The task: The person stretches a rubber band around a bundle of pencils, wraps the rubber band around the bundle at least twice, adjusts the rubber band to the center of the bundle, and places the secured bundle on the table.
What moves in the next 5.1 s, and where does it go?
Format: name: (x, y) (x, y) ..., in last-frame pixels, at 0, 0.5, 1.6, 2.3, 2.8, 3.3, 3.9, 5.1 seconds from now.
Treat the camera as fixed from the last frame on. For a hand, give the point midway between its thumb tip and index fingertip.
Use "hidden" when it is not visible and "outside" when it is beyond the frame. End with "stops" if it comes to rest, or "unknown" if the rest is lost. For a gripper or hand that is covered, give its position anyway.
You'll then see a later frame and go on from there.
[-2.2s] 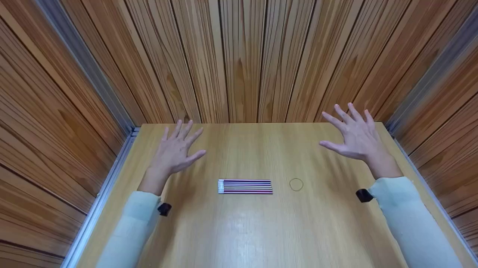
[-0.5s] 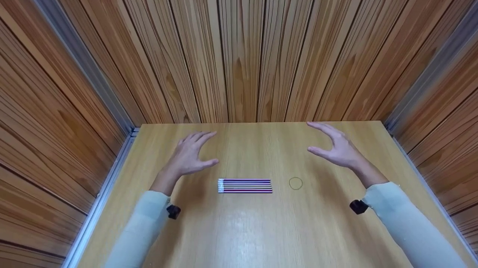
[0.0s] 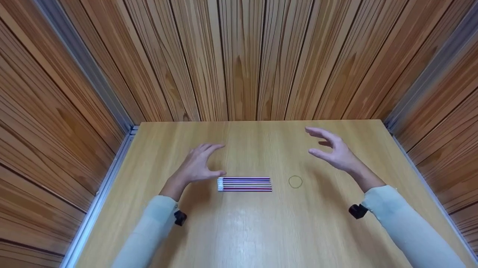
bundle of striped pencils: (245, 184) (245, 184) (244, 182) (242, 181) (241, 180) (241, 178) (240, 173) (243, 152)
left hand: (229, 159) (235, 170) (238, 186) (236, 187) (236, 185) (236, 182) (236, 178) (237, 160)
right hand: (311, 140) (307, 143) (301, 146) (294, 144) (292, 143) (291, 144) (292, 145) (287, 150)

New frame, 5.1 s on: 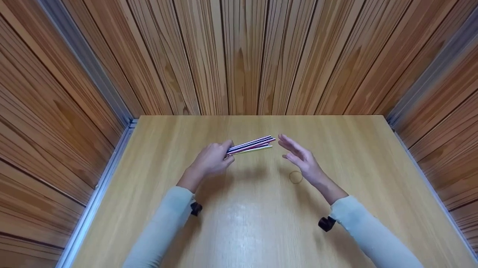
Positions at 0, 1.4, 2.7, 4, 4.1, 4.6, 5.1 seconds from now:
bundle of striped pencils: (243, 147) (246, 157) (242, 156) (237, 154) stops
right hand: (288, 145) (276, 159) (278, 159) (297, 182) (298, 183) (300, 185) (298, 181)

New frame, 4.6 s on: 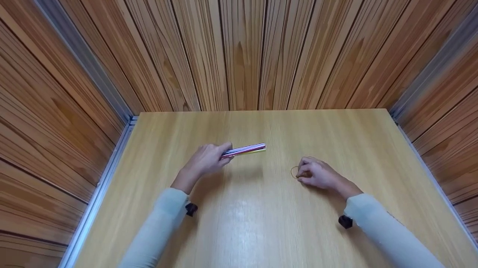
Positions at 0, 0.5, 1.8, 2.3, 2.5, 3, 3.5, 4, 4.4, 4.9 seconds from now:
bundle of striped pencils: (238, 151) (237, 152) (237, 154) (237, 152) (237, 152) (241, 150) (255, 158) (254, 161) (252, 161) (250, 164)
thin tan rubber band: (296, 173) (295, 172) (289, 159) (287, 161) (287, 161) (284, 156) (277, 154) (272, 157) (268, 160) (264, 164)
left hand: (236, 158) (235, 158) (235, 160) (234, 159) (235, 159) (240, 158) (255, 164) (255, 167) (253, 166) (248, 169)
right hand: (301, 180) (300, 176) (293, 157) (289, 165) (286, 162) (283, 157) (271, 154) (267, 158) (262, 164) (260, 170)

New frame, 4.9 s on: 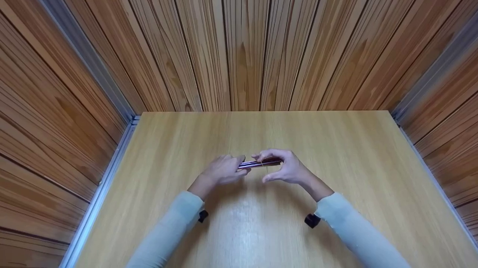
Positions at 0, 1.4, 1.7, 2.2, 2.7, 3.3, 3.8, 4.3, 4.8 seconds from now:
bundle of striped pencils: (252, 165) (242, 149) (242, 147) (254, 155) (256, 163) (246, 150) (240, 141) (242, 143) (251, 150)
thin tan rubber band: (265, 165) (270, 160) (275, 155) (276, 154) (276, 161) (265, 167) (267, 150) (275, 143) (275, 146)
left hand: (249, 170) (247, 160) (245, 154) (247, 157) (250, 164) (244, 160) (244, 154) stops
right hand: (261, 171) (273, 160) (279, 153) (275, 152) (269, 162) (262, 179) (270, 158) (279, 142) (276, 146)

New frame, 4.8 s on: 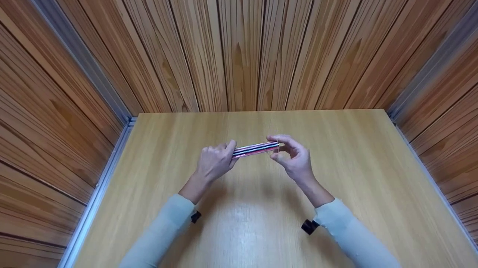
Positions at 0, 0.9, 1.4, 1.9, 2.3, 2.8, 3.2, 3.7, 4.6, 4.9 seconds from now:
bundle of striped pencils: (247, 150) (247, 156) (253, 152) (256, 155) (262, 160) (260, 155) (258, 153) (260, 155) (262, 153) (264, 157)
thin tan rubber band: (271, 146) (264, 155) (271, 150) (274, 154) (272, 159) (273, 155) (272, 152) (272, 152) (272, 152) (272, 157)
left hand: (240, 151) (239, 156) (243, 154) (249, 157) (256, 160) (254, 158) (252, 156) (255, 157) (257, 155) (259, 158)
right hand: (273, 146) (271, 157) (278, 152) (279, 156) (273, 161) (277, 158) (277, 155) (278, 155) (278, 156) (276, 160)

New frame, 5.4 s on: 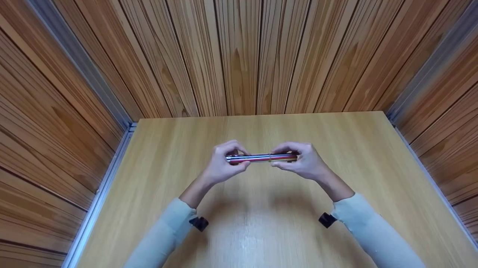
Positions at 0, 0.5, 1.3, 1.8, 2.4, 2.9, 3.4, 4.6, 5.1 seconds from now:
thin tan rubber band: (270, 158) (268, 163) (267, 164) (266, 162) (264, 161) (260, 158) (259, 157) stops

